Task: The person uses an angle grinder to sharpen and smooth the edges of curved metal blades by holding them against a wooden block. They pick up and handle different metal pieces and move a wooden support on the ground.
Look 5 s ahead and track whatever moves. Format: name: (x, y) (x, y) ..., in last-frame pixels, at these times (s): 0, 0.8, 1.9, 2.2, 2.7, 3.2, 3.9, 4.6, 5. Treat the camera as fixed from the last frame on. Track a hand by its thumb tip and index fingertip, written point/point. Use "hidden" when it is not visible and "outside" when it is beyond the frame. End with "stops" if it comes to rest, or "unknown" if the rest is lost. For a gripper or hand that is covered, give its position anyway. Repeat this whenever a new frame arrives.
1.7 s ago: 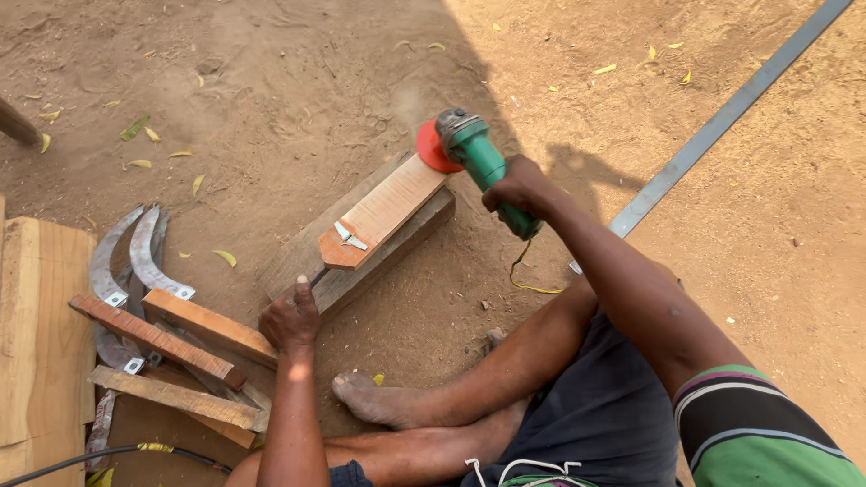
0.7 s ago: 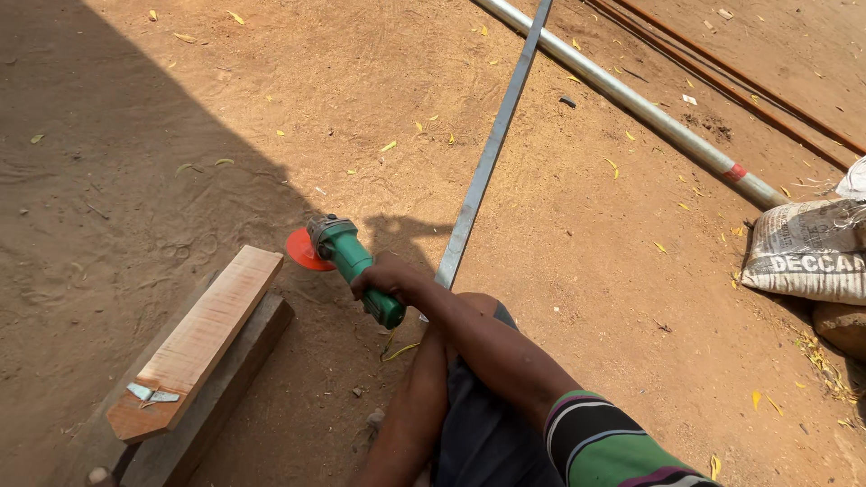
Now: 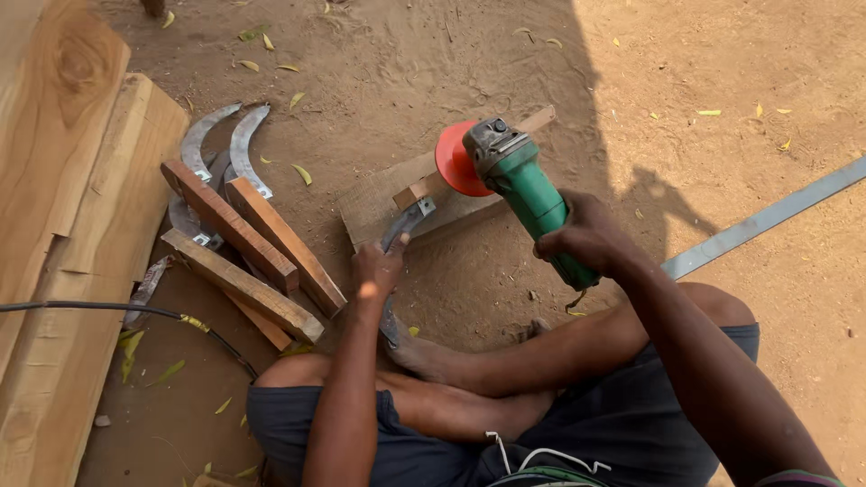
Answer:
green angle grinder with orange disc: (525, 189) (534, 188) (612, 195) (596, 189) (541, 169) (504, 210) (567, 162) (528, 219) (509, 194)
curved blade on pale wooden base: (436, 180) (443, 176) (457, 182) (473, 193) (470, 218) (497, 176) (477, 205) (458, 210) (466, 206)
left hand: (407, 233)/(386, 257) (406, 235)/(387, 252) (375, 257)/(360, 261) (391, 269)/(380, 273) (396, 280)/(398, 275) (403, 274)/(401, 269) (397, 270)/(395, 272) (396, 251)/(391, 251) (410, 257)/(390, 260)
right hand: (538, 249)/(540, 210) (550, 241)/(553, 216) (608, 228)/(605, 218) (599, 222)/(598, 214) (562, 208)/(560, 190) (538, 248)/(533, 224) (577, 205)/(588, 193) (538, 270)/(545, 248) (521, 245)/(530, 223)

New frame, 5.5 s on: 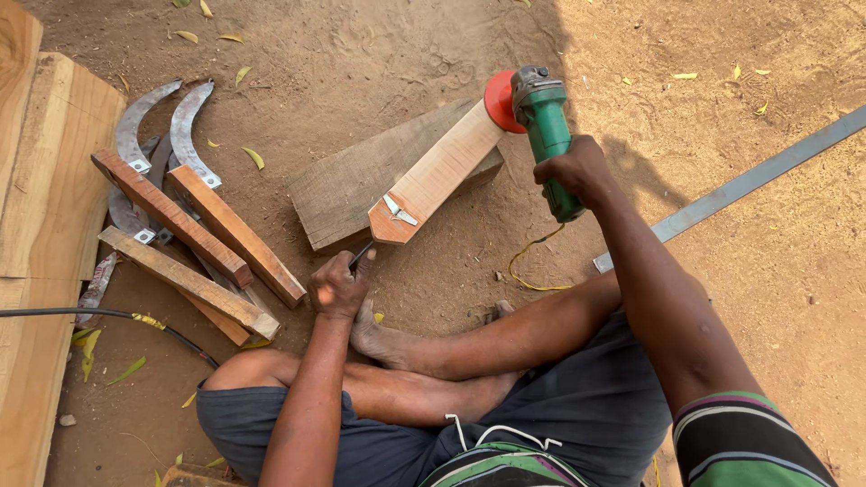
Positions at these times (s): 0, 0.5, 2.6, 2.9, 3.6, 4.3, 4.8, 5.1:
green angle grinder with orange disc: (545, 133) (513, 174) (603, 169) (608, 143) (621, 130) (616, 125) (562, 142) (548, 150)
curved blade on pale wooden base: (436, 172) (425, 184) outside outside outside outside outside hidden
curved blade on reddish-brown wooden base: (172, 215) (172, 215) (172, 215) (172, 215) (154, 195) (401, 153) (411, 158) (412, 165)
left hand: (372, 250)/(352, 265) (372, 251)/(353, 266) outside (111, 390)/(116, 398) (129, 181)/(131, 199) (364, 160)/(363, 166) (209, 178)/(169, 183) (241, 222)/(242, 228)
right hand: (536, 181)/(552, 169) (519, 225)/(531, 202) (600, 157)/(589, 148) (590, 163)/(588, 145) (594, 172)/(597, 154) (591, 171)/(592, 150) (545, 185)/(549, 176) (548, 200)/(560, 183)

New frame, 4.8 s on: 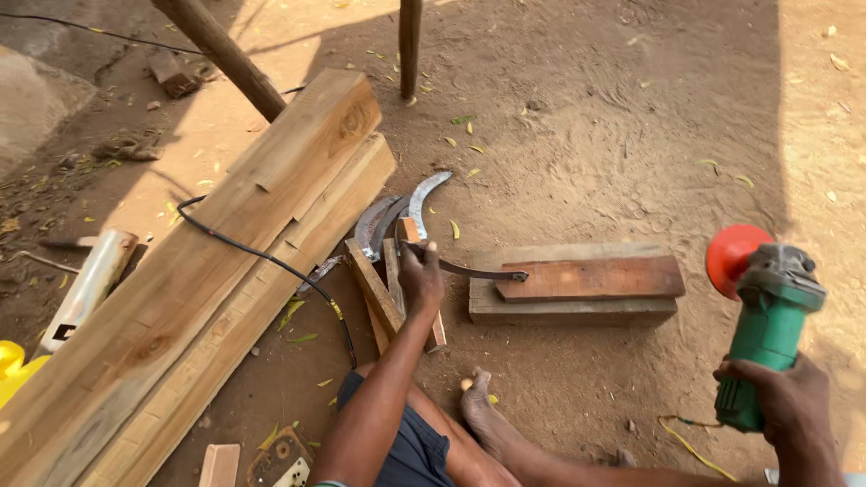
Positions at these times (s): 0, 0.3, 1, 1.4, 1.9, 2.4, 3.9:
green angle grinder with orange disc: (766, 325) (744, 326) (607, 300) (701, 294) (630, 285) (565, 284) (687, 300)
left hand: (433, 235)/(407, 229) (436, 272)/(433, 277) (449, 261)/(453, 289) (448, 268)/(447, 290) (448, 266)/(448, 290) (452, 261)/(457, 290) (446, 268)/(448, 294)
right hand: (729, 362)/(737, 355) (728, 377)/(750, 367) (607, 351)/(627, 326) (682, 340)/(716, 325) (622, 333)/(642, 315) (575, 333)/(585, 308) (669, 346)/(698, 330)

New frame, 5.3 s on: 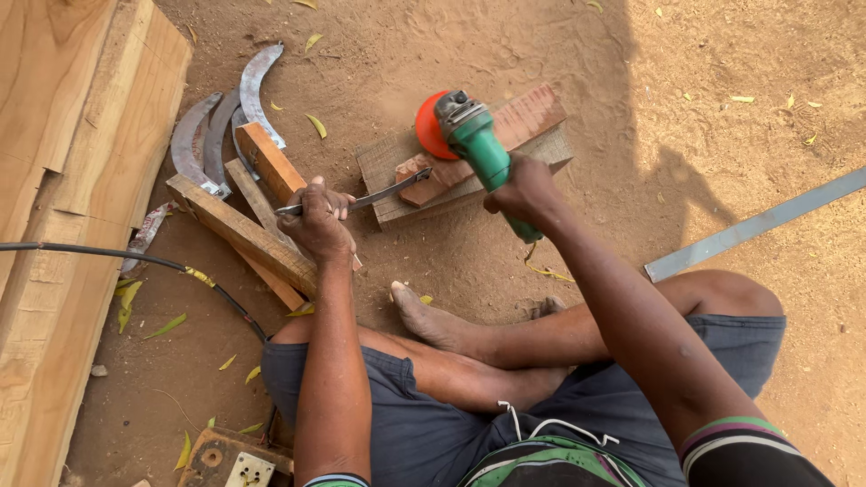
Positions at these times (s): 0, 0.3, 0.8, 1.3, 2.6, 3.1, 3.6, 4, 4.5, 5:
green angle grinder with orange disc: (483, 154) (485, 146) (587, 112) (491, 167) (587, 178) (592, 154) (576, 179) (548, 200) (563, 184) (591, 162)
curved blade on reddish-brown wooden base: (474, 149) (473, 149) (475, 146) (478, 146) (473, 149) (474, 145) (529, 108) (533, 105) (533, 109) (479, 144)
left hand: (317, 183)/(327, 211) (317, 181)/(327, 209) (315, 182)/(322, 209) (315, 186)/(326, 212) (315, 184)/(323, 209) (309, 194)/(320, 218) (383, 142)/(397, 172) (386, 140)/(403, 171) (385, 141)/(401, 169) (315, 187)/(322, 214)
right hand: (494, 207)/(502, 179) (498, 197)/(510, 173) (574, 162)/(600, 140) (507, 218)/(521, 189) (583, 224)/(598, 204) (594, 203)/(605, 188) (586, 227)/(590, 203) (569, 249)/(570, 222) (575, 229)/(583, 209) (593, 210)/(607, 189)

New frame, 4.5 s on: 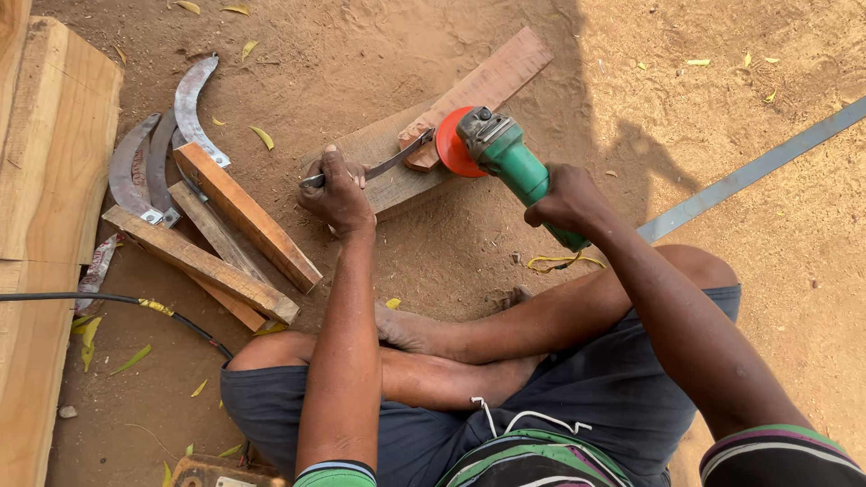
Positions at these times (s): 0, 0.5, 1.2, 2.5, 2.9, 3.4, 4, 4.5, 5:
green angle grinder with orange disc: (518, 170) (547, 144) (440, 154) (530, 154) (542, 97) (603, 119) (475, 179) (499, 152) (568, 91)
curved blade on reddish-brown wooden base: (475, 99) (425, 140) (427, 138) (425, 144) (425, 140) (438, 138) (442, 130) (416, 162) (427, 152)
left hand: (326, 148)/(347, 175) (260, 203)/(270, 230) (258, 200)/(271, 226) (258, 203)/(265, 229) (255, 202)/(264, 227) (226, 173)/(249, 188) (216, 188)/(256, 190) (210, 199)/(246, 200) (209, 198)/(244, 201)
right hand: (535, 215)/(542, 193) (553, 193)/(566, 169) (458, 208)/(469, 184) (532, 207)/(547, 184) (543, 150)/(564, 136) (592, 176)/(605, 155) (499, 231)/(499, 197) (517, 210)/(527, 177) (565, 149)/(582, 126)

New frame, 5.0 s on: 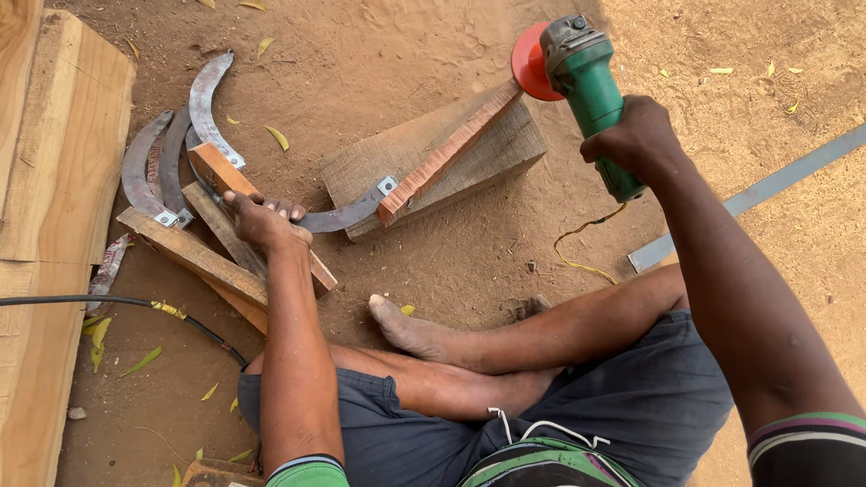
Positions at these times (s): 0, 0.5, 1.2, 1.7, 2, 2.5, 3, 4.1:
green angle grinder with orange disc: (591, 97) (466, 201) (544, 130) (596, 92) (521, 199) (548, 183) (607, 125) (589, 161)
curved blade on reddish-brown wooden base: (444, 156) (458, 138) (438, 161) (446, 154) (445, 163) (445, 160) (454, 153) (445, 150)
left hand: (222, 198)/(258, 202) (226, 202)/(261, 204) (223, 201)/(259, 205) (213, 195)/(255, 202) (206, 187)/(255, 196) (212, 184)/(259, 191) (199, 187)/(245, 199) (237, 193)/(261, 227)
right hand: (587, 157)/(604, 134) (507, 254)/(504, 215) (558, 191)/(571, 159) (592, 155)/(611, 130) (546, 253)/(550, 219) (567, 242)/(573, 210) (601, 179)/(609, 166) (588, 206)/(590, 200)

